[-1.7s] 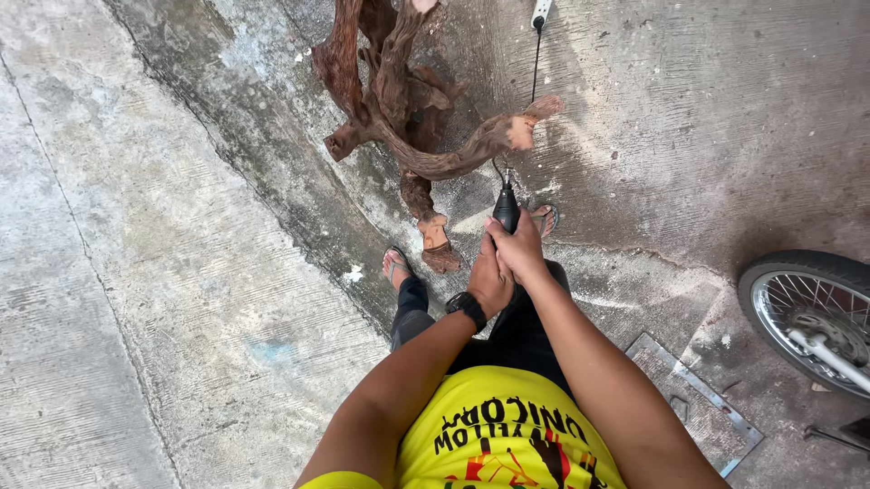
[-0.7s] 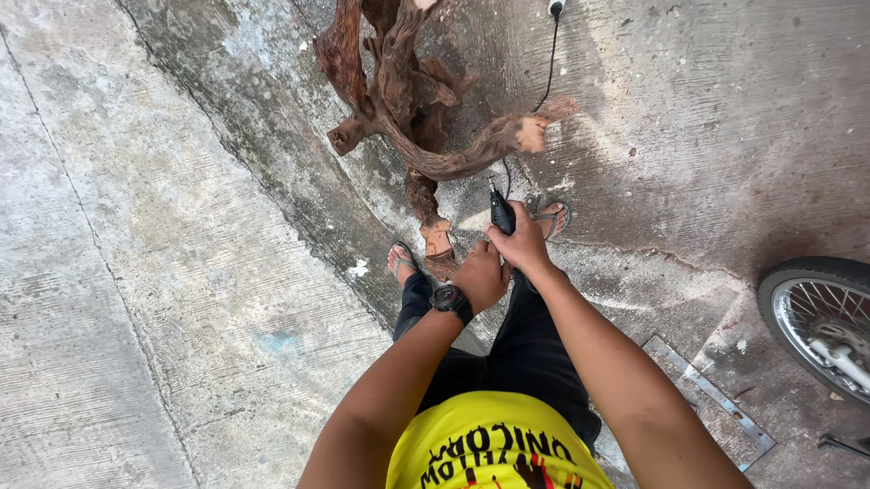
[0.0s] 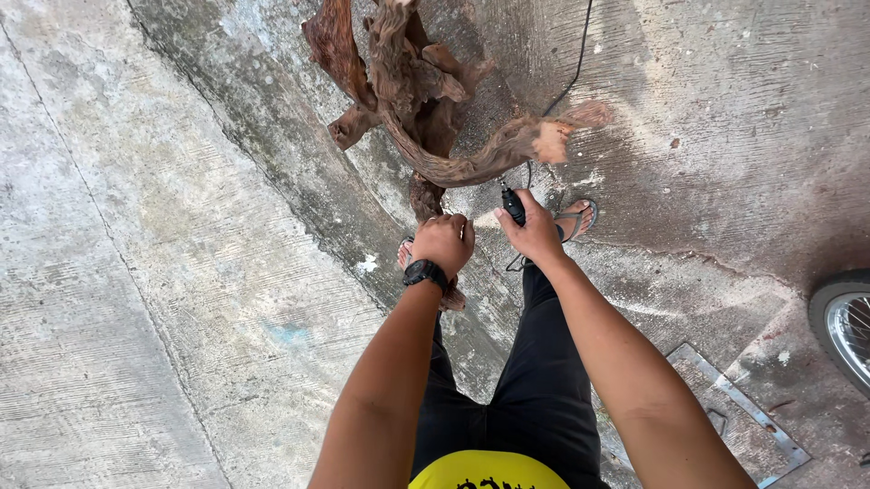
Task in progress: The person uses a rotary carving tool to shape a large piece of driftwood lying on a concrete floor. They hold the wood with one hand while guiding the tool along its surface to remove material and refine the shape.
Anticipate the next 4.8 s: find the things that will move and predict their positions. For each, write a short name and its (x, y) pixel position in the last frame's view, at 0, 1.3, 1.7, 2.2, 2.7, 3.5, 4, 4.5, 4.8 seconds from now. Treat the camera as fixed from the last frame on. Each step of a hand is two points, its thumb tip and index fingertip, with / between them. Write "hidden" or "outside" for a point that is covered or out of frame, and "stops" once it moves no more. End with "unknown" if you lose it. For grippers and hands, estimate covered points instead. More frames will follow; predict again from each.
left hand: (472, 226)/(465, 228) (459, 227)/(446, 219) (458, 230)/(446, 227) stops
right hand: (497, 212)/(505, 200) (500, 211)/(502, 179) (501, 212)/(503, 180) (504, 198)/(511, 187) stops

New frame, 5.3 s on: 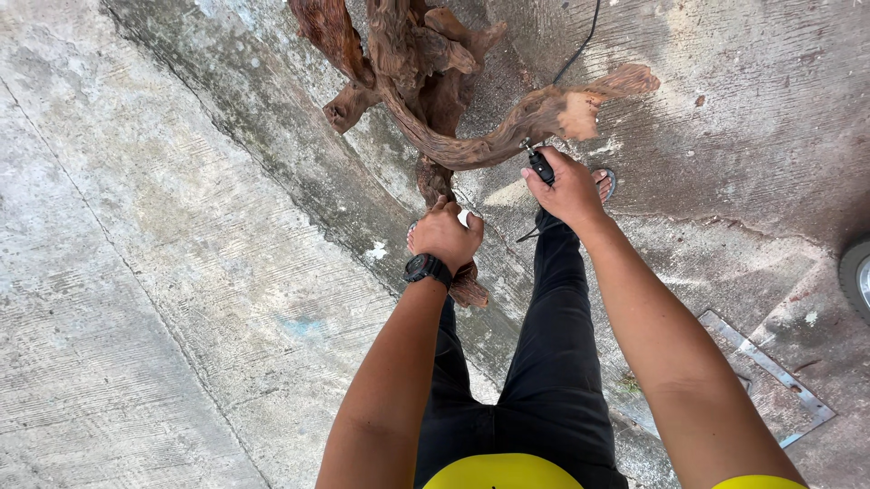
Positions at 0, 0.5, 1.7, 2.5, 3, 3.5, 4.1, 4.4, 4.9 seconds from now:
right hand: (528, 175)/(533, 156) (528, 174)/(532, 156) (528, 171)/(533, 156) (521, 174)/(527, 157) (522, 178)/(526, 163) (523, 175)/(527, 160) (531, 171)/(550, 166) stops

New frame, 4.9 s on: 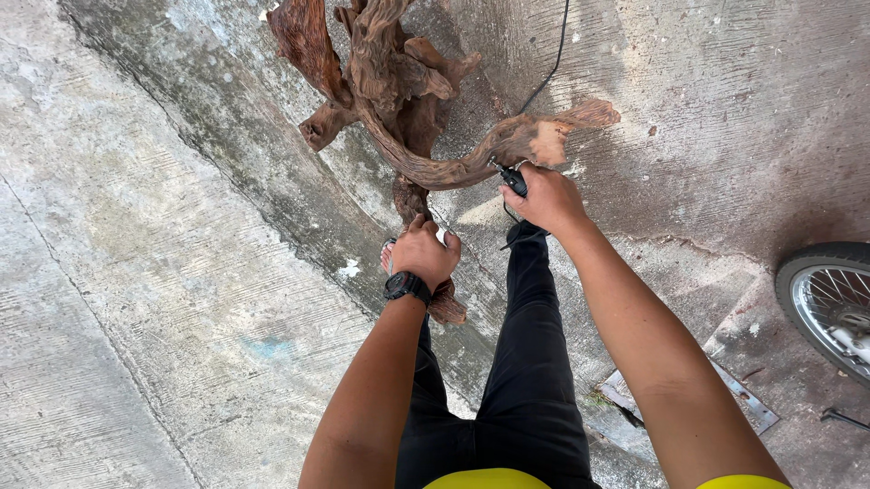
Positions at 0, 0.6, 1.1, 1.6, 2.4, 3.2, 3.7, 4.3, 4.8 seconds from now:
black corded rotary carving tool: (513, 179) (509, 185) (502, 203) (492, 198) (494, 195) (493, 195) (515, 197) (514, 184) (515, 180)
left hand: (449, 238)/(437, 235) (450, 238)/(437, 233) (504, 253)/(482, 213) (511, 234)/(474, 205) (498, 238)/(470, 211) (496, 239)/(471, 217) (453, 238)/(458, 225) (443, 229)/(437, 230) (442, 229)/(436, 232)
right hand: (504, 190)/(523, 184) (498, 195)/(515, 191) (483, 173)/(487, 185) (478, 168)/(482, 177) (481, 174)/(487, 185) (480, 173)/(485, 188) (503, 206)/(514, 192) (506, 196)/(522, 183) (504, 191)/(521, 177)

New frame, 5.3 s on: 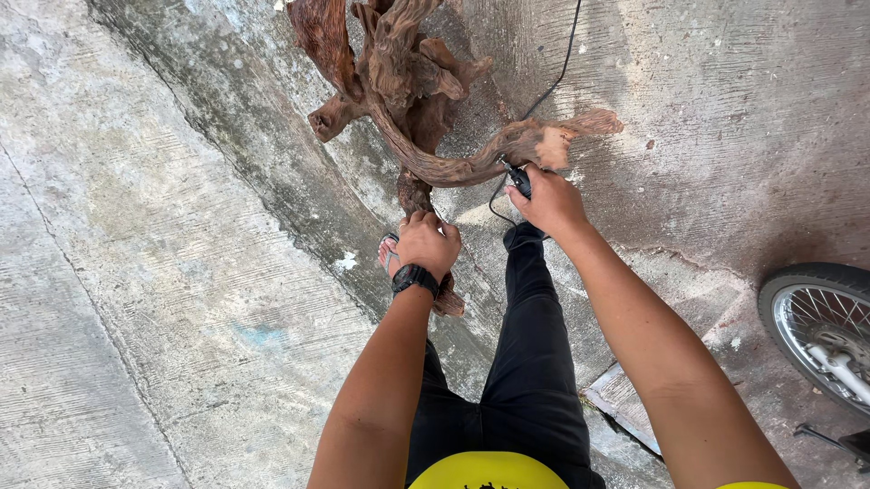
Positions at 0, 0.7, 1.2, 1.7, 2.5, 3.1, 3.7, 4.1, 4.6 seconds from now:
black corded rotary carving tool: (519, 181) (522, 182) (527, 183) (526, 184) (523, 180) (520, 178) (523, 183) (527, 197) (537, 190)
right hand: (511, 190)/(528, 179) (509, 194)/(529, 179) (514, 192)/(535, 185) (513, 194)/(538, 188) (507, 189)/(534, 186) (508, 189)/(534, 186) (510, 192)/(537, 189) (523, 215)/(541, 192) (535, 206)/(547, 180)

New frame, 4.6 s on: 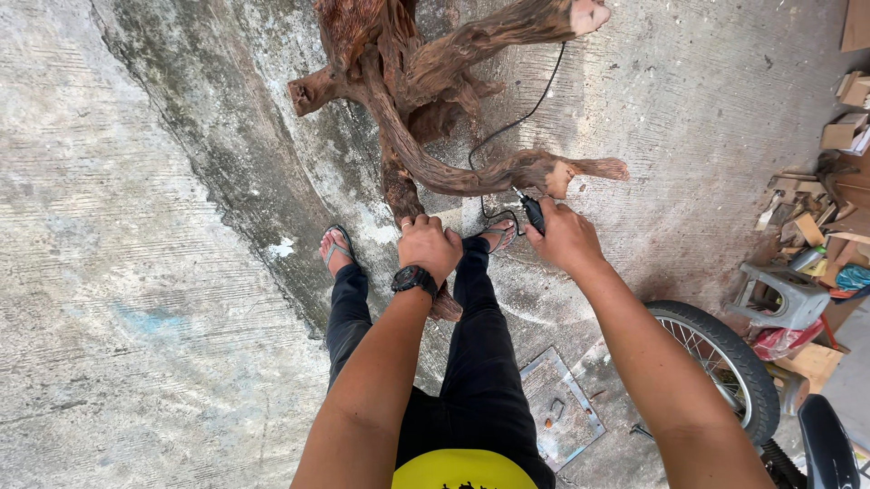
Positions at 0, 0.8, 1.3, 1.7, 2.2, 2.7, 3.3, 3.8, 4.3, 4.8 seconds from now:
black corded rotary carving tool: (533, 215) (531, 211) (525, 214) (523, 215) (517, 217) (508, 219) stops
right hand: (531, 229)/(541, 208) (525, 225)/(542, 208) (516, 229)/(537, 212) (511, 228)/(533, 211) (504, 229)/(524, 214) (494, 228)/(514, 216) (492, 228)/(514, 215) (489, 230)/(509, 216) stops

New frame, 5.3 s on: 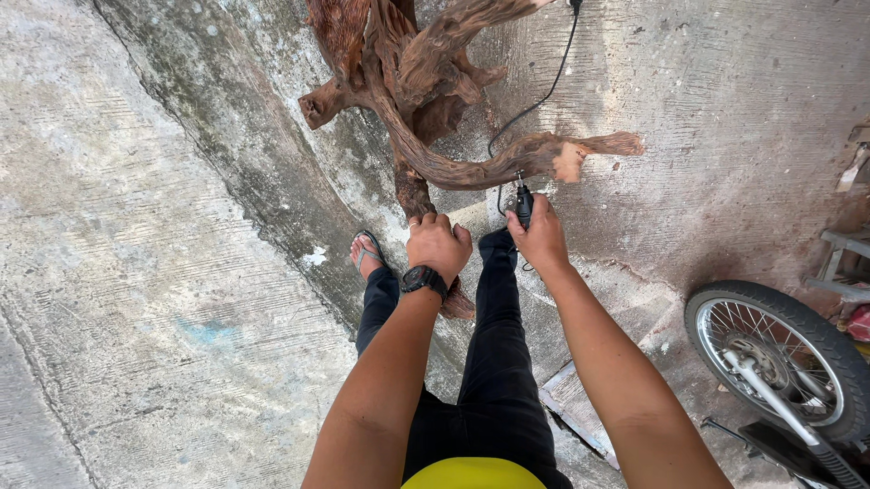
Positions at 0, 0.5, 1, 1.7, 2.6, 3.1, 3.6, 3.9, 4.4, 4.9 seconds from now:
black corded rotary carving tool: (523, 204) (522, 208) (520, 208) (517, 207) (520, 206) (519, 206) (514, 207) (505, 211) (501, 210) (497, 210)
right hand: (509, 214)/(531, 198) (508, 218)/(530, 202) (507, 218)/(528, 202) (504, 220)/(525, 200) (507, 218)/(527, 200) (507, 218)/(526, 200) (503, 218)/(522, 201) (493, 222)/(513, 204) (486, 220)/(508, 205) (485, 218)/(507, 203)

